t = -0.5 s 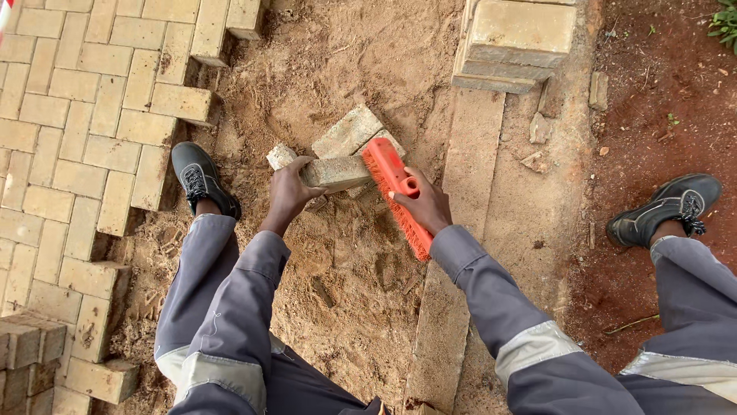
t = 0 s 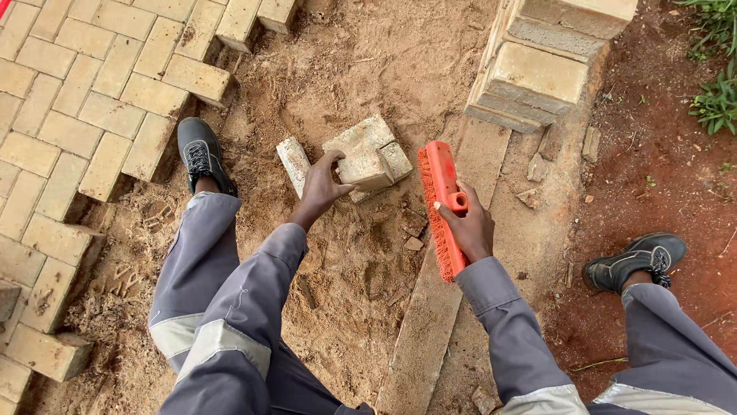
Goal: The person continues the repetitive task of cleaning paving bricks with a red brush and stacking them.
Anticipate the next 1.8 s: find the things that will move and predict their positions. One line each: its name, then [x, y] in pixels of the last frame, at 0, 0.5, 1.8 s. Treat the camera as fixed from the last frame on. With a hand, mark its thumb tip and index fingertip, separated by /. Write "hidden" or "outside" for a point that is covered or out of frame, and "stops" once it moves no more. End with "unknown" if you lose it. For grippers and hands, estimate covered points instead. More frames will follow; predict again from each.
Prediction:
red scrub brush: [442, 210] [379, 195] [414, 218]
left hand: [353, 186]/[344, 155] [363, 181]/[352, 158] [353, 169]/[326, 143]
right hand: [433, 205]/[453, 183] [376, 191]/[391, 156] [404, 207]/[423, 196]

